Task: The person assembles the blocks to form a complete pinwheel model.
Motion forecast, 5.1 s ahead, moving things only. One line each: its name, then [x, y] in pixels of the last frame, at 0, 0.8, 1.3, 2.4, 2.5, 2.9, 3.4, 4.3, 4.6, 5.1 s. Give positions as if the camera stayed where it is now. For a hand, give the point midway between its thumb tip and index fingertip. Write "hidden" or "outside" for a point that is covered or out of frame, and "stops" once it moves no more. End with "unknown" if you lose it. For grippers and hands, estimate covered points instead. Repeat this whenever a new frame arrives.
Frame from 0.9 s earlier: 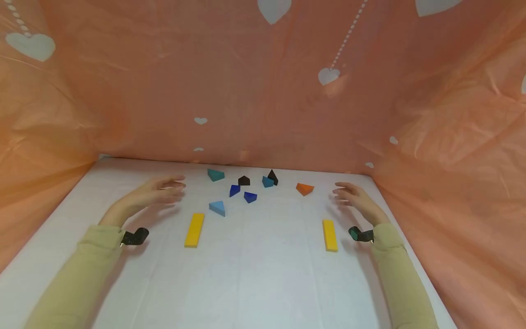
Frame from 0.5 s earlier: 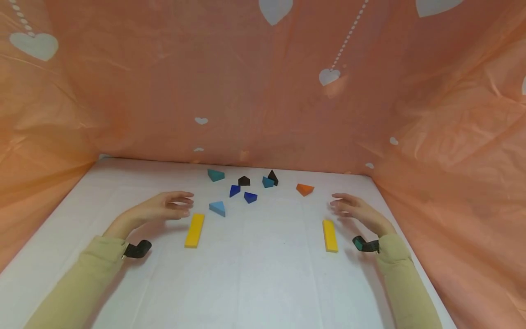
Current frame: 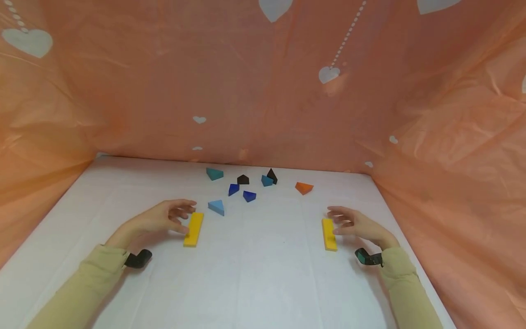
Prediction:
yellow rectangular block: [194, 229] [194, 230] [194, 231] [206, 241] [211, 244] [228, 247] [246, 250] [255, 251] stops
yellow rectangular block: [329, 234] [329, 234] [329, 233] [317, 225] [314, 225] [298, 221] [277, 217] [261, 216] stops
left hand: [190, 217] [191, 225] [191, 226] [204, 235] [208, 237] [227, 239] [245, 241] [248, 243] stops
right hand: [328, 221] [325, 233] [326, 233] [314, 225] [310, 224] [293, 221] [272, 215] [256, 213] stops

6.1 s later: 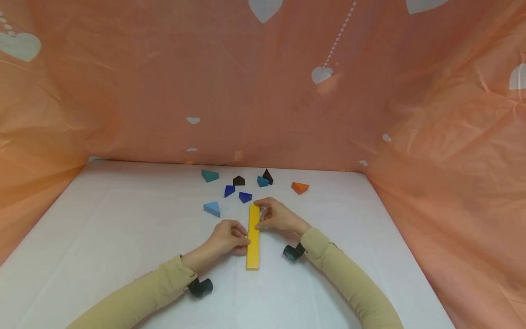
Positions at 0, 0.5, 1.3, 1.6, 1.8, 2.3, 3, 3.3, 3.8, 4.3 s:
right hand: [251, 216] [250, 216] [254, 206] [254, 194] [250, 189] [241, 191] [238, 196] [239, 195] [245, 195] [247, 194]

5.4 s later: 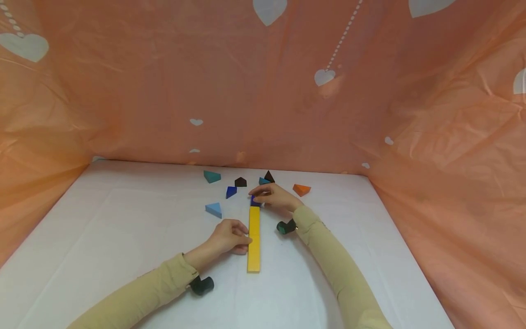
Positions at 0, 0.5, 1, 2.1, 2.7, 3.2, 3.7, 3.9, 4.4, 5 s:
right hand: [248, 198] [248, 199] [248, 199] [273, 177] [297, 178] [302, 185] [300, 188] stops

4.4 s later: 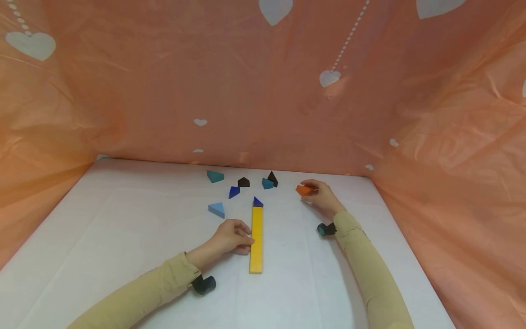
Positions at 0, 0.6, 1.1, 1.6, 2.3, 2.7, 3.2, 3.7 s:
orange block: [304, 190] [305, 189] [304, 188] [300, 184] [283, 183] [274, 188] [267, 194] [265, 197]
right hand: [298, 191] [300, 192] [300, 190] [295, 185] [279, 184] [270, 189] [263, 196] [259, 200]

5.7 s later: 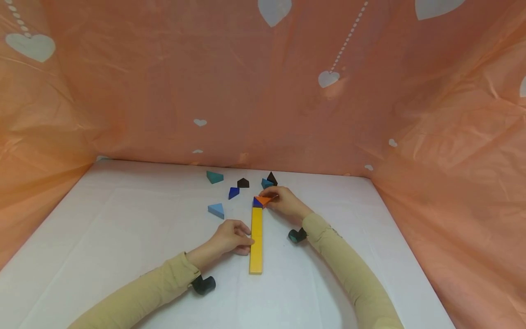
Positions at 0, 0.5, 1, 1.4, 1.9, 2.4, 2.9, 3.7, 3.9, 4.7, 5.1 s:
small teal-blue block: [266, 183] [266, 183] [266, 183] [266, 183] [266, 184] [266, 185] [266, 185] [266, 186] [266, 186] [259, 190] [259, 190]
right hand: [260, 201] [265, 191] [265, 182] [262, 182] [261, 184] [261, 184] [261, 185] [260, 187] [260, 187] [253, 190] [252, 192]

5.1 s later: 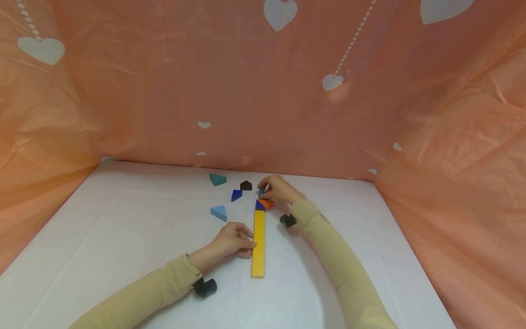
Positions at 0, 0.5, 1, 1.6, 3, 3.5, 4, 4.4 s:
right hand: [255, 194] [256, 193] [254, 193] [254, 194] [261, 182] [271, 175] [270, 180] [270, 181]

